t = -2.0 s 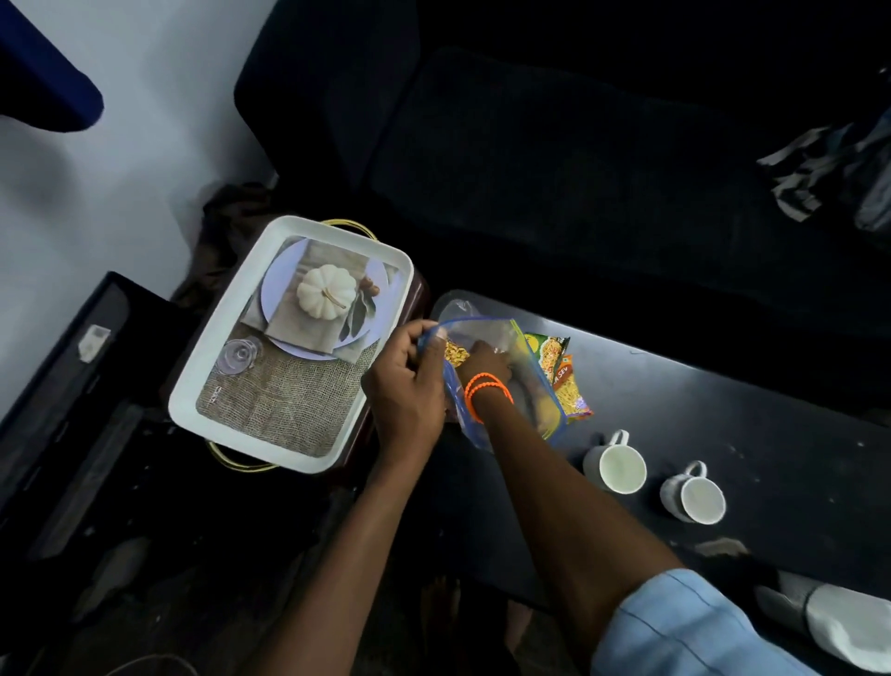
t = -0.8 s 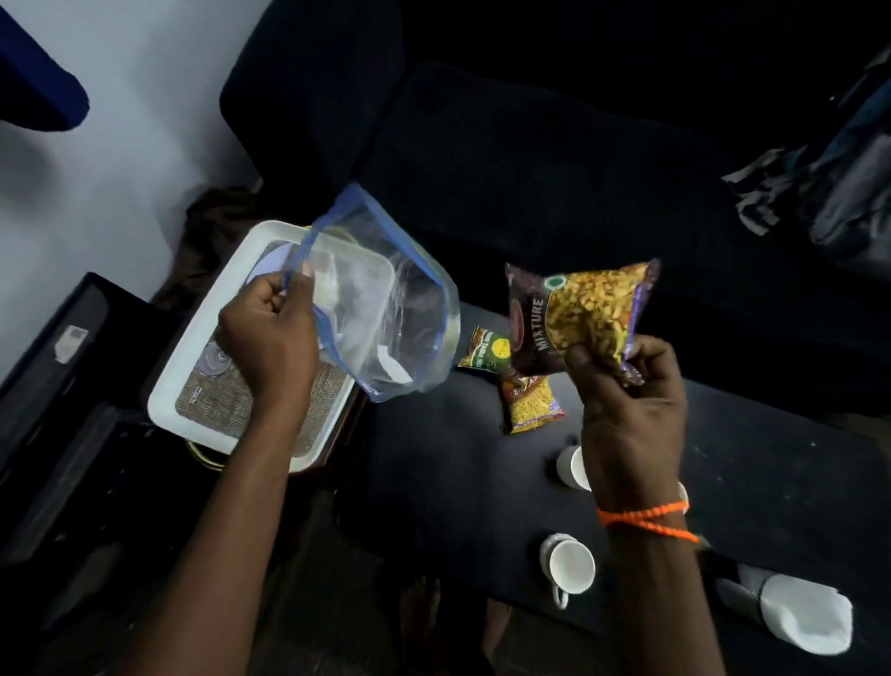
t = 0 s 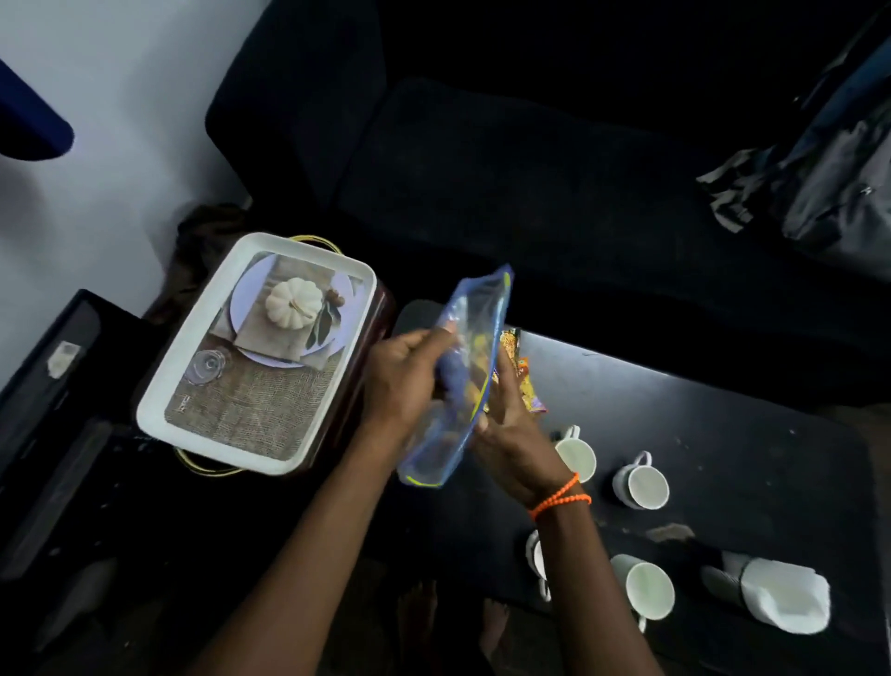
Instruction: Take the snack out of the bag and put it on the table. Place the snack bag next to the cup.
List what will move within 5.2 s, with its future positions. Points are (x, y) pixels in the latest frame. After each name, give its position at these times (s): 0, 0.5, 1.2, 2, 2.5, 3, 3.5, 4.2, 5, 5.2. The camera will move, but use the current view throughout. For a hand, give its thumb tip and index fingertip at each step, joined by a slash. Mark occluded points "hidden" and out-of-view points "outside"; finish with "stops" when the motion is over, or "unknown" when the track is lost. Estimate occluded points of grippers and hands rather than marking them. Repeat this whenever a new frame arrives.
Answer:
clear zip bag with blue seal: (459, 379) (659, 418) outside outside outside hidden hidden hidden hidden hidden
brown mixture snack packet: (504, 374) (504, 374) (504, 374) (504, 374) (504, 374) (504, 374) (484, 386) (596, 371) (679, 410) (680, 411)
left hand: (456, 331)/(466, 363) (658, 382)/(593, 331) outside outside outside (643, 407)/(648, 400) (486, 394)/(469, 368) (606, 343)/(589, 347) (671, 414)/(664, 377) (675, 417)/(664, 386)
right hand: (455, 415)/(471, 344) (651, 428)/(634, 425) outside outside outside (673, 420)/(684, 389) (493, 400)/(509, 378) (627, 345)/(607, 349) (676, 435)/(692, 399) (691, 432)/(692, 404)

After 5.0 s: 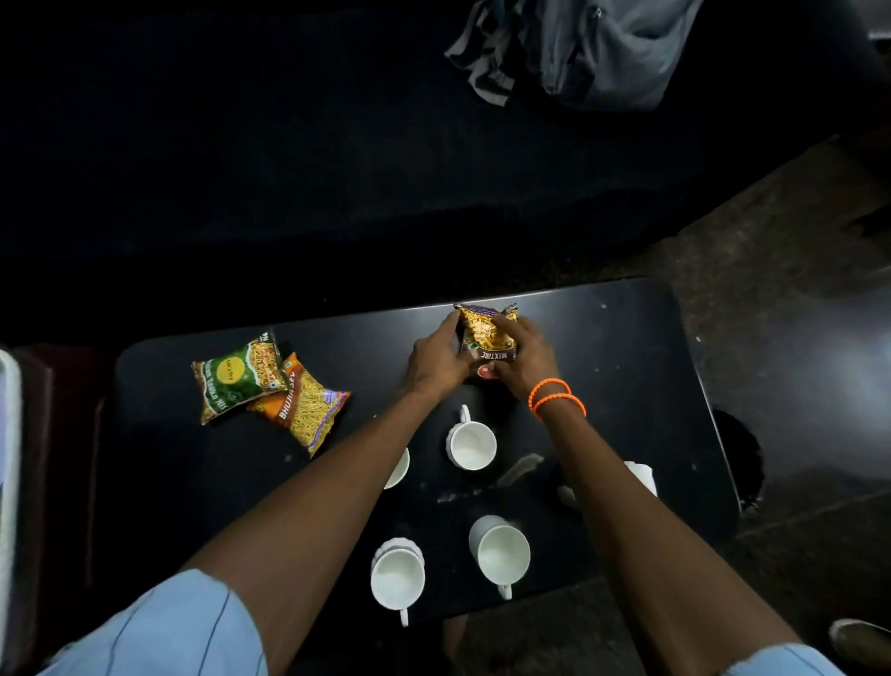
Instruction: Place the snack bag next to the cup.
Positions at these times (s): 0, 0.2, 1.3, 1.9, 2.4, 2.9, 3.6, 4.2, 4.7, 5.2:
brown mixture snack packet: (489, 339) (489, 340) (498, 346) (494, 356) stops
orange snack packet: (302, 404) (302, 404) (302, 404) (275, 417) (386, 365) (405, 366) stops
green snack packet: (238, 376) (238, 376) (238, 376) (238, 376) (238, 376) (238, 376) (238, 376) (282, 367) (298, 379) (303, 372)
left hand: (477, 351)/(460, 311) (481, 353)/(463, 322) (412, 343)/(412, 316) (257, 414)/(266, 423) (373, 373)/(373, 377) (390, 379)/(387, 339) (278, 365)/(276, 328) (254, 376)/(254, 377) (277, 384)/(252, 352) (282, 378)/(254, 343)
right hand: (491, 369)/(496, 322) (503, 361)/(496, 329) (463, 355)/(456, 328) (257, 417)/(286, 387) (388, 378)/(410, 335) (416, 381)/(409, 362) (330, 362)/(337, 336) (256, 364)/(289, 337) (289, 395)/(305, 349) (298, 387)/(305, 361)

